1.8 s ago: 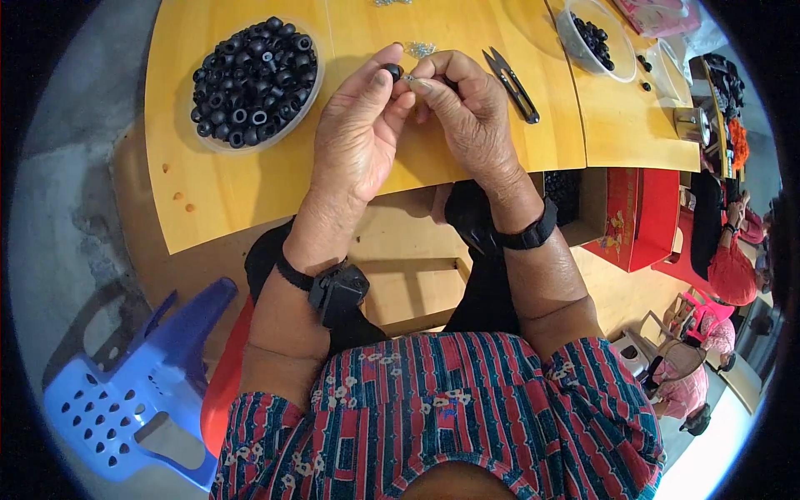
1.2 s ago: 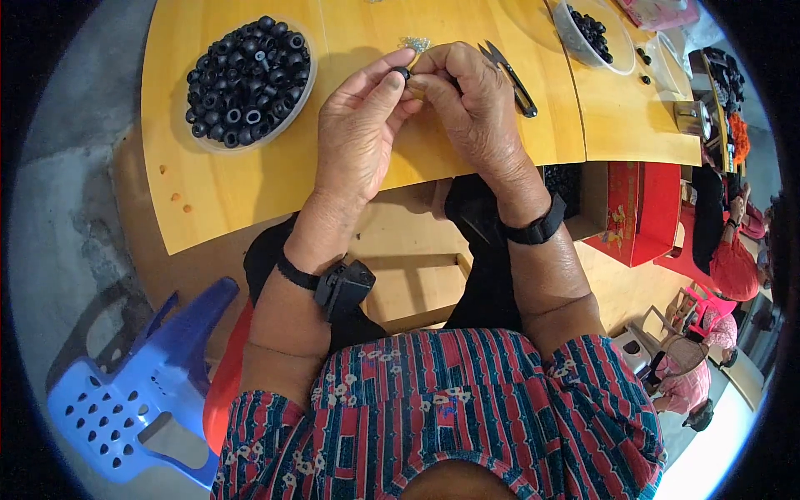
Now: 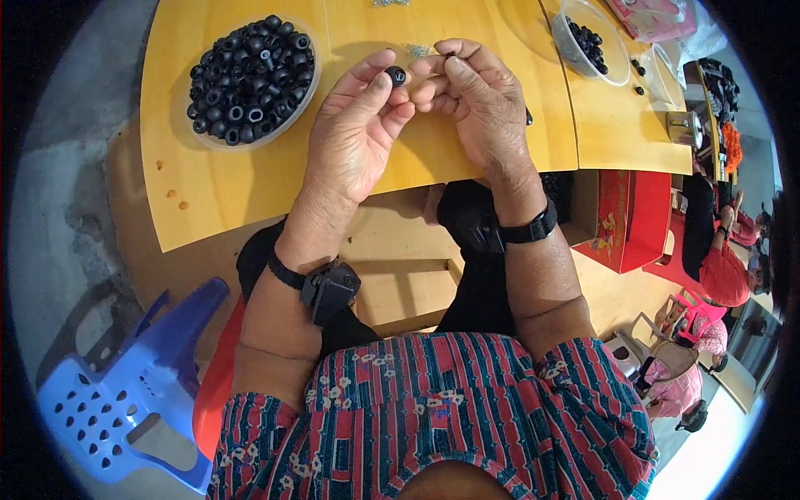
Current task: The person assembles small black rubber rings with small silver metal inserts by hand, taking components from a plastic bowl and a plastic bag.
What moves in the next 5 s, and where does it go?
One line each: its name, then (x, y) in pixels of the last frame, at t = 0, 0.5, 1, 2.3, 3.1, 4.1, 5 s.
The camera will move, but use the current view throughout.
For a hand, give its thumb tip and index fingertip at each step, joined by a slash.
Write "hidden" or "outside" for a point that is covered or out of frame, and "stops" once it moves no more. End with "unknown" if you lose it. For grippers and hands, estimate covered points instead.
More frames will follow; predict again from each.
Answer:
small black plug insert: (450, 56) (432, 64) (421, 72) stops
right hand: (456, 60)/(437, 52) (443, 68)/(415, 53) (432, 73)/(422, 53) (428, 73)/(414, 71) (427, 79)/(421, 68) (430, 80)/(426, 72) (422, 83)/(422, 73)

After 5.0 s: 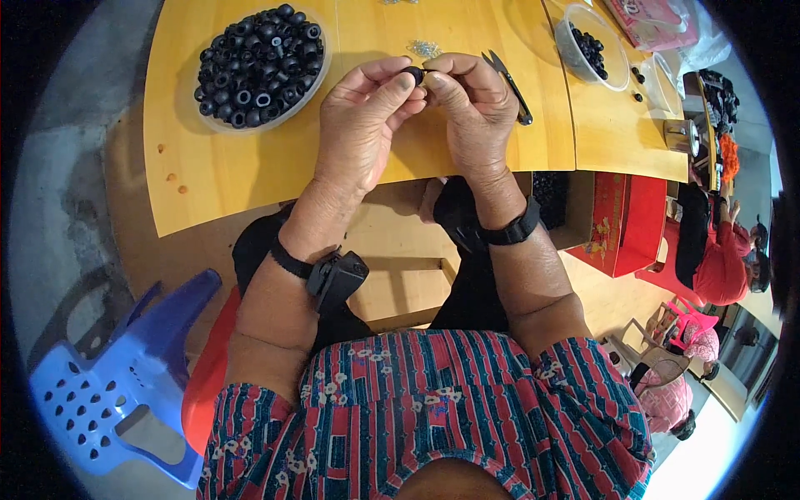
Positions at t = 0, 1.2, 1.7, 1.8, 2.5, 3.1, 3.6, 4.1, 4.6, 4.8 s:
black rounded rubber ring: (414, 75) (409, 74) (409, 76) (409, 75) (403, 74) (407, 79) (404, 75) (412, 83) (416, 94) (417, 98)
small black plug insert: (428, 72) (422, 75) (420, 77) (420, 77) (415, 77) (419, 82) (415, 80) (423, 88) (425, 102) (427, 106)
left hand: (401, 80)/(402, 65) (406, 82)/(402, 65) (404, 81)/(404, 66) (403, 80)/(404, 65) (395, 78)/(398, 64) (404, 81)/(399, 52) (397, 75)/(388, 48) (404, 83)/(399, 45) (410, 93)/(404, 51) (412, 97)/(408, 54)
right hand: (431, 78)/(431, 69) (426, 77)/(422, 73) (425, 77)/(423, 75) (425, 79)/(423, 77) (427, 78)/(419, 71) (427, 82)/(418, 73) (420, 83)/(414, 70) (431, 90)/(427, 81) (436, 107)/(411, 84) (435, 108)/(415, 98)

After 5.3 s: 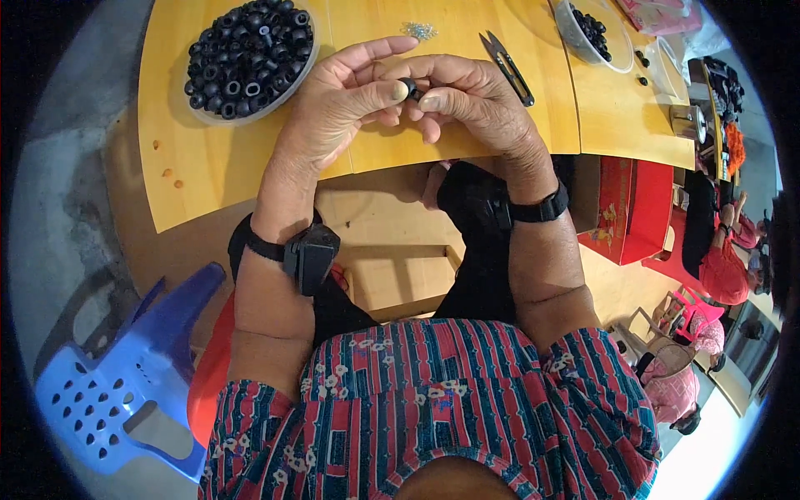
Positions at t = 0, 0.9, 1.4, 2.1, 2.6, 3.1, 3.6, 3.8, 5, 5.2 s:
black rounded rubber ring: (408, 87) (404, 71) (402, 76) (405, 68) (404, 63) (410, 67) (406, 64) stops
small black plug insert: (418, 95) (412, 80) hidden hidden hidden (422, 69) (416, 66) (414, 61) (417, 66) (418, 67)
left hand: (404, 83)/(409, 44) (442, 97)/(426, 53) (436, 93)/(417, 63) (440, 87)/(414, 64) (425, 79)/(419, 64) (401, 64)/(414, 46) (398, 67)/(406, 44) (397, 68)/(395, 50) (402, 67)/(392, 34) (406, 71)/(398, 36)
right hand: (421, 98)/(398, 89) (416, 83)/(400, 70) (412, 83)/(400, 75) (419, 76)/(397, 65) (417, 64)/(405, 55) (440, 63)/(404, 68) (424, 65)/(415, 53) (423, 62)/(415, 59) (425, 65)/(395, 64) (425, 67)/(391, 69)

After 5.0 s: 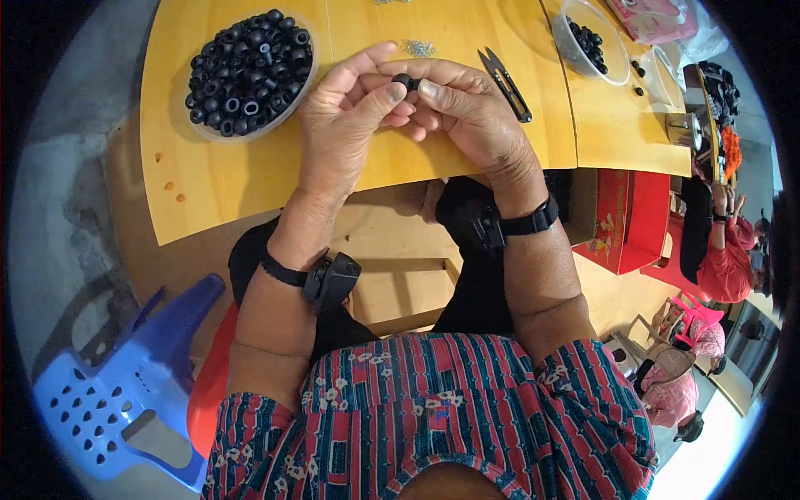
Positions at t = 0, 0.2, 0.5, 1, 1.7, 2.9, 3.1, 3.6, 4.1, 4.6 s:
left hand: (400, 86)/(390, 51) (403, 89)/(396, 53) (426, 104)/(417, 63) (423, 100)/(408, 81) (405, 80)/(417, 63) (404, 88)/(403, 73) (401, 85)/(402, 73) stops
right hand: (422, 83)/(393, 82) (423, 86)/(389, 87) (422, 91)/(399, 89) (410, 90)/(391, 77) (441, 77)/(418, 91) (424, 74)/(412, 65) (420, 78)/(409, 66) (420, 79)/(415, 66) (421, 74)/(413, 66) (423, 73)/(415, 65)

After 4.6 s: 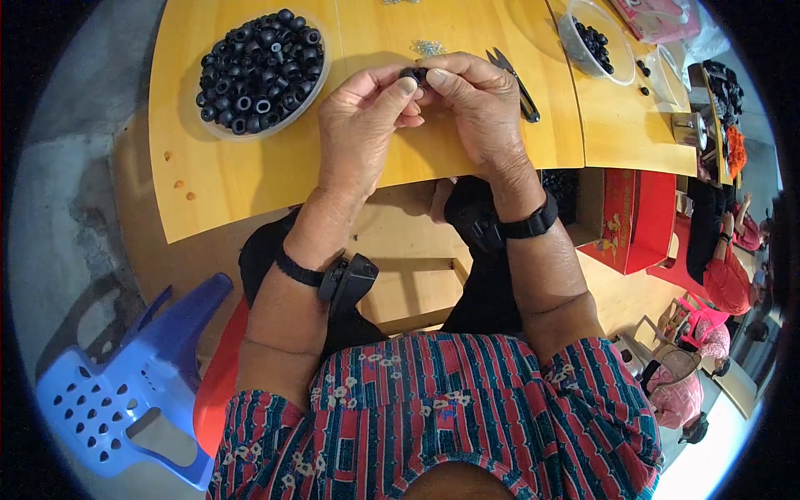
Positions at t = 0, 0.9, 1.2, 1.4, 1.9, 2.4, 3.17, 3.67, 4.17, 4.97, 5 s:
left hand: (407, 81)/(412, 72) (417, 87)/(418, 64) (431, 94)/(413, 71) (419, 89)/(416, 76) (411, 79)/(415, 66) (424, 94)/(423, 69) (427, 93)/(417, 90) (417, 87)/(410, 84) (419, 87)/(412, 85) (419, 86)/(415, 80) (420, 86)/(416, 80)
right hand: (432, 74)/(423, 66) (431, 81)/(417, 99) (410, 97)/(402, 82) (402, 104)/(401, 83) (402, 97)/(400, 85) (444, 68)/(424, 90) (444, 73)/(426, 72) (438, 72)/(423, 71) (428, 78)/(422, 75) (443, 76)/(432, 70) (444, 77)/(432, 68)

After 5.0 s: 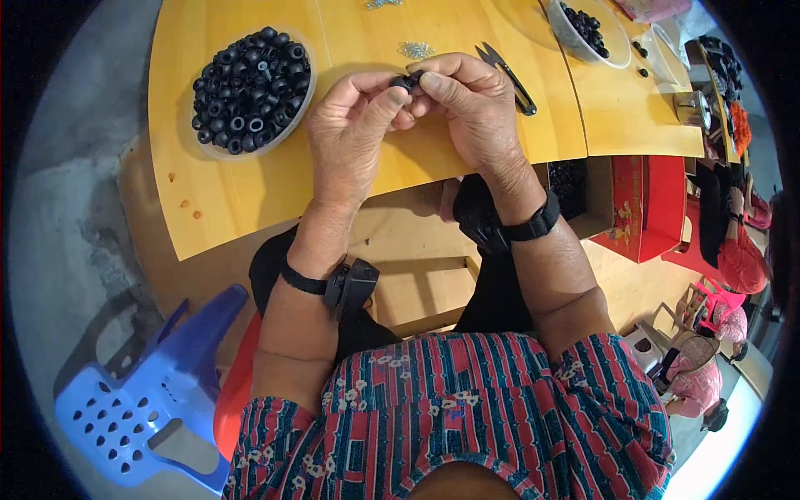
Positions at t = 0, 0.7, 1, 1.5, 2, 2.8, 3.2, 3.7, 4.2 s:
left hand: (403, 91)/(400, 84) (400, 89)/(400, 85) (399, 91)/(398, 87) (400, 92)/(397, 87) (402, 96)/(394, 87) (390, 92)/(391, 85) (394, 92)/(397, 86) (410, 98)/(409, 87) (413, 94)/(405, 62)
right hand: (427, 79)/(414, 71) (425, 77)/(415, 75) (427, 75)/(416, 76) (426, 77)/(415, 73) (423, 82)/(415, 74) (413, 86)/(412, 77) (423, 83)/(415, 83) (429, 87)/(397, 62) (408, 95)/(397, 54)

